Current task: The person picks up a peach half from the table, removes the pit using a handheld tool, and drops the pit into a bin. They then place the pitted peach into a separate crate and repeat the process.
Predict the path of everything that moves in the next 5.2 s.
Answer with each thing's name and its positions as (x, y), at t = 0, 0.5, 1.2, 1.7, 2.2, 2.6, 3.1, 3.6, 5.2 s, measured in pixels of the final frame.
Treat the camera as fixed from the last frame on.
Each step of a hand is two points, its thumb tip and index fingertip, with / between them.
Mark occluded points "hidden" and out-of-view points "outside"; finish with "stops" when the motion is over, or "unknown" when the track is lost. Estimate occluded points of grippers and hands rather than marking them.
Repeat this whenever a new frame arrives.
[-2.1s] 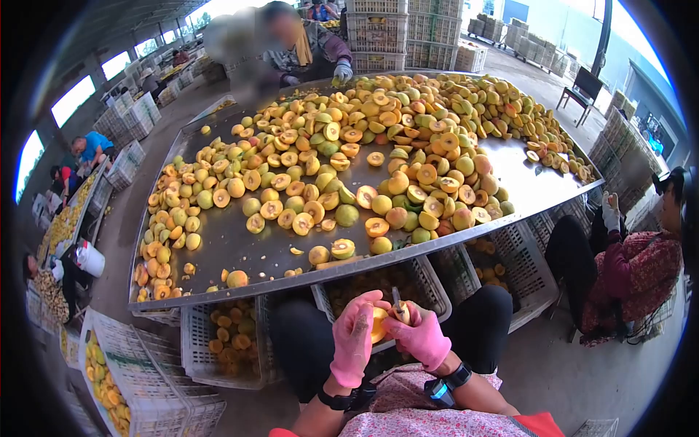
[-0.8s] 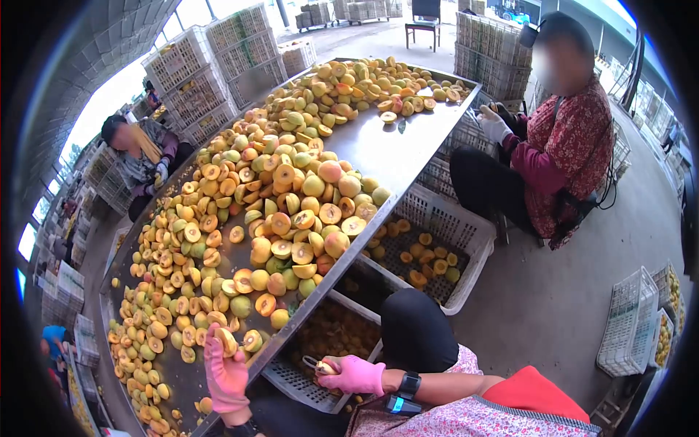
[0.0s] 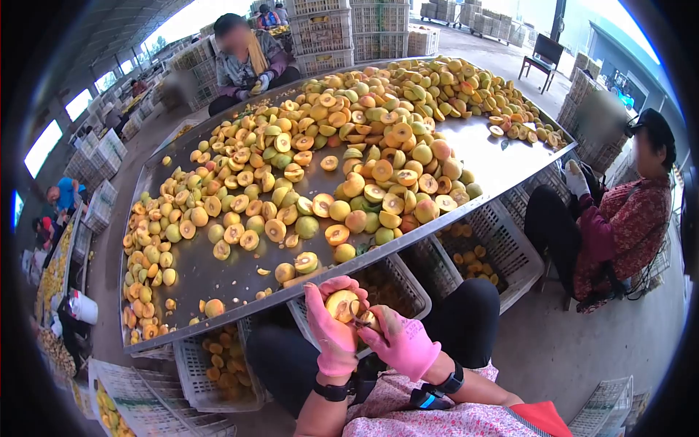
metal pitting tool: (364, 316) (359, 320) (360, 327) (361, 335) (373, 329) (361, 338) (358, 318) (364, 318) (364, 333)
yellow peach half: (342, 306) (346, 312) (354, 314) (356, 320) (286, 324) hidden hidden hidden hidden
yellow peach half: (285, 273) (285, 273) (285, 273) (285, 273) (285, 273) (285, 273) (298, 276) (356, 308) (360, 323)
left hand: (306, 287)/(342, 284) (310, 295)/(346, 296) (323, 288)/(354, 301) (333, 285)/(357, 317) (263, 311)/(288, 308) (280, 286)/(283, 259) (280, 262)/(304, 258) (341, 302)/(359, 286) (332, 308)/(359, 310)
right hand: (360, 333)/(369, 314) (355, 335)/(368, 326) (356, 340)/(364, 332) (361, 345)/(363, 360) (369, 338)/(379, 332) (363, 347)/(373, 343) (357, 329)/(361, 328) (362, 333)/(372, 326) (362, 344)/(368, 344)

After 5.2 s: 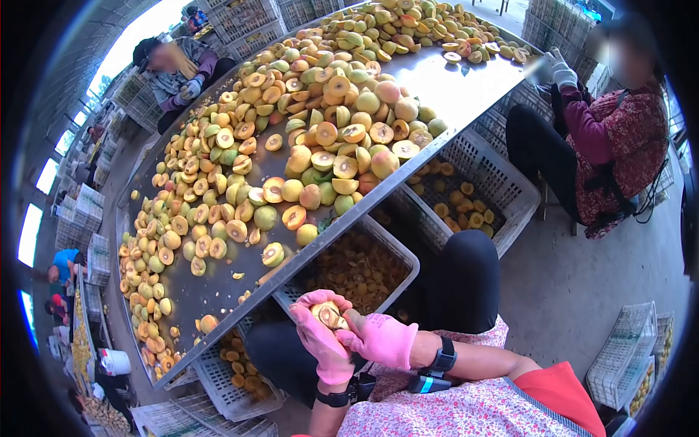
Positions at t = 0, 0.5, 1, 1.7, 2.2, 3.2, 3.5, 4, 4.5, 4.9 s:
metal pitting tool: (339, 321) hidden hidden (346, 328) (359, 292) (349, 303) (341, 317) (346, 325) stops
yellow peach half: (325, 315) (341, 311) (340, 313) (338, 315) (272, 319) hidden hidden hidden hidden hidden
yellow peach half: (273, 255) (273, 255) (273, 255) (273, 255) (273, 255) (282, 279) (318, 309) (332, 316) stops
left hand: (286, 310)/(322, 301) (307, 299)/(346, 307) (298, 310)/(337, 335) (298, 290)/(340, 306) (234, 316)/(270, 306) (275, 264)/(287, 258) (282, 305)/(317, 289) (309, 324)/(329, 295) (303, 321)/(331, 298) (310, 329)/(330, 301)
right hand: (336, 335)/(348, 330) (347, 336)/(348, 338) (345, 338)/(344, 357) (358, 328)/(363, 352) (357, 306)/(362, 295) (347, 319)/(353, 306) (339, 334)/(354, 322) (344, 340)/(360, 328) stops

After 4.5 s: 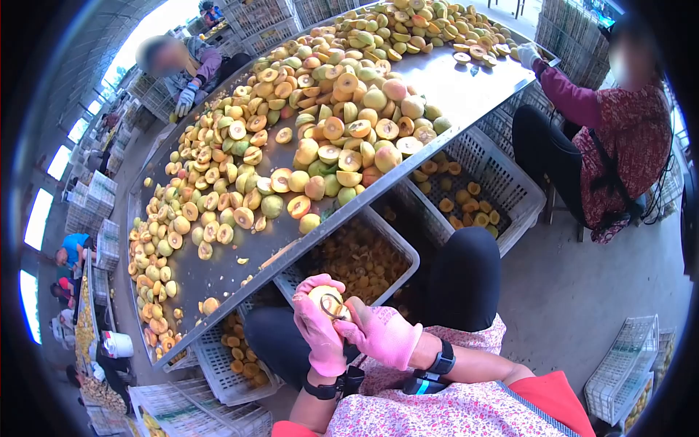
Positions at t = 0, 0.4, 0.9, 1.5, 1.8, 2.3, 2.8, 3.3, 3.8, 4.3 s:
metal pitting tool: (340, 311) (340, 310) (342, 320) (335, 324) (343, 312) (377, 292) (372, 296) (333, 291) (340, 301) (345, 311)
yellow peach half: (325, 300) (325, 303) (331, 310) (325, 312) (321, 288) (230, 328) hidden hidden hidden hidden
yellow peach half: (244, 217) (244, 217) (244, 217) (244, 217) (244, 217) (244, 217) (243, 218) (256, 253) (327, 293) (331, 298)
peach pit: hidden hidden hidden (330, 320) (337, 303) hidden hidden hidden hidden hidden
left hand: (295, 299)/(325, 282) (301, 307)/(324, 284) (314, 297)/(336, 294) (309, 302)/(343, 302) (292, 279)/(326, 274) (206, 324)/(226, 313) (242, 226)/(234, 200) (252, 248)/(260, 239) (296, 282)/(323, 271) (304, 291)/(329, 278)
right hand: (336, 324)/(349, 316) (335, 324)/(350, 316) (333, 334)/(339, 336) (340, 327)/(356, 355) (353, 309)/(354, 338) (377, 306)/(383, 278) (369, 306)/(379, 285) (333, 308)/(339, 292) (339, 318)/(352, 307) (342, 326)/(354, 319)

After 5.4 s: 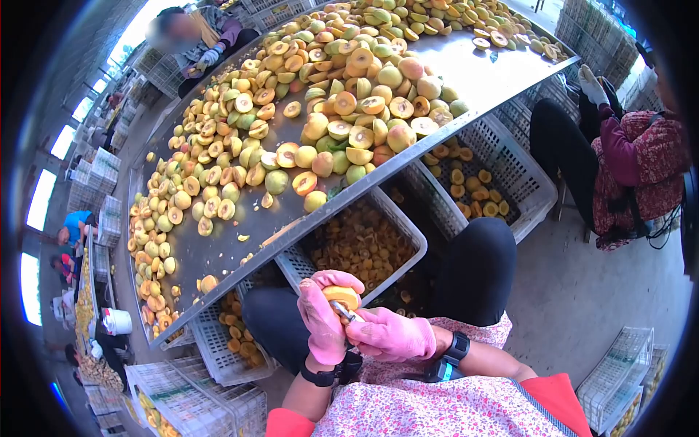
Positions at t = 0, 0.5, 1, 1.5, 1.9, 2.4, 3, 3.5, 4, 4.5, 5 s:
metal pitting tool: (347, 314) (345, 311) (350, 265) (374, 286) (364, 288) (300, 298) (315, 299) (330, 308) (331, 314) (328, 316) (333, 295)
yellow peach half: (341, 299) (341, 296) (291, 268) hidden hidden hidden hidden hidden hidden hidden hidden
yellow peach half: (205, 226) (205, 226) (205, 226) (205, 226) (206, 222) (277, 284) (301, 291) (316, 299) (317, 302) (320, 306) (321, 273)
peach pit: hidden (339, 305) (339, 256) hidden hidden hidden hidden hidden hidden hidden hidden
left hand: (299, 280)/(345, 284) (305, 270)/(352, 287) (257, 257)/(294, 249) (193, 264)/(187, 259) (214, 224)/(206, 223) (253, 271)/(273, 260) (261, 283)/(302, 269) (287, 278)/(325, 281) (276, 285)/(323, 289) (287, 275)/(332, 302) (298, 250)/(320, 254)
right hand: (350, 326)/(354, 342) (357, 315)/(362, 339) (351, 279)/(345, 296) (373, 296)/(384, 281) (361, 300)/(372, 289) (300, 315)/(314, 300) (318, 315)/(336, 304) (325, 323)/(338, 323) (328, 326)/(331, 324) (334, 323)/(345, 345) (345, 300)/(348, 325)

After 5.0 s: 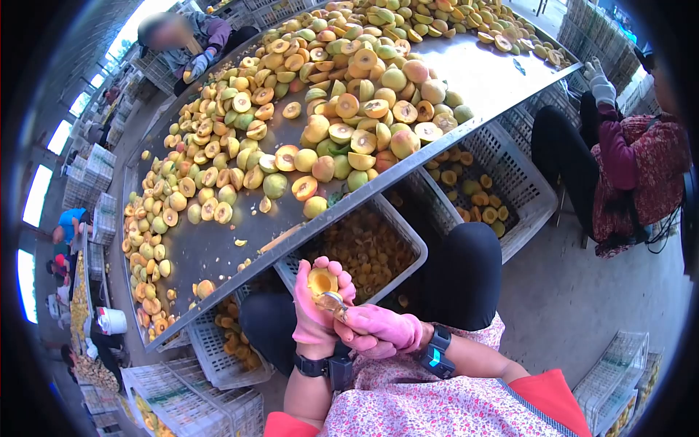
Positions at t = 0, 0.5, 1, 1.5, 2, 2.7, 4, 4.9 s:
metal pitting tool: (336, 307) (356, 280) (355, 291) (326, 290) (339, 309) (338, 312) (364, 265) (346, 272)
yellow peach half: (223, 213) (223, 213) (232, 210) (313, 281) (327, 295) (332, 297) (311, 265) hidden
left hand: (299, 260)/(322, 265) (202, 278)/(199, 272) (242, 201)/(228, 202) (274, 268)/(317, 259) (293, 280)/(332, 276) (308, 273)/(335, 284) (283, 255)/(302, 246) (184, 276)/(186, 269)
right hand: (349, 312)/(351, 337) (361, 292)/(367, 268) (355, 301)/(364, 292) (322, 308)/(338, 297) (337, 321)/(345, 319) (340, 320)/(348, 342) (342, 289)/(345, 266) (344, 290)/(344, 269)

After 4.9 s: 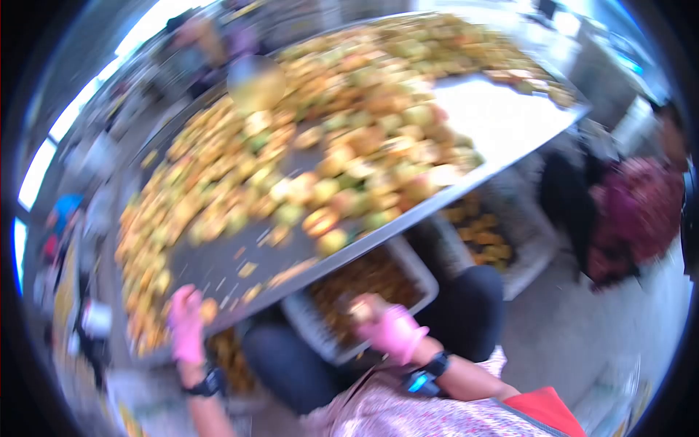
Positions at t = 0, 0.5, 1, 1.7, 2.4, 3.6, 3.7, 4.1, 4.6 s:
metal pitting tool: (358, 309) (361, 315) (364, 322) (351, 341) (359, 350) (364, 333) (363, 331) (365, 334) (363, 322)
yellow peach half: hidden hidden hidden (331, 334) (342, 342) (325, 327) (284, 340) hidden hidden
peach pit: hidden hidden hidden (338, 337) (349, 346) (365, 327) (358, 310) hidden hidden

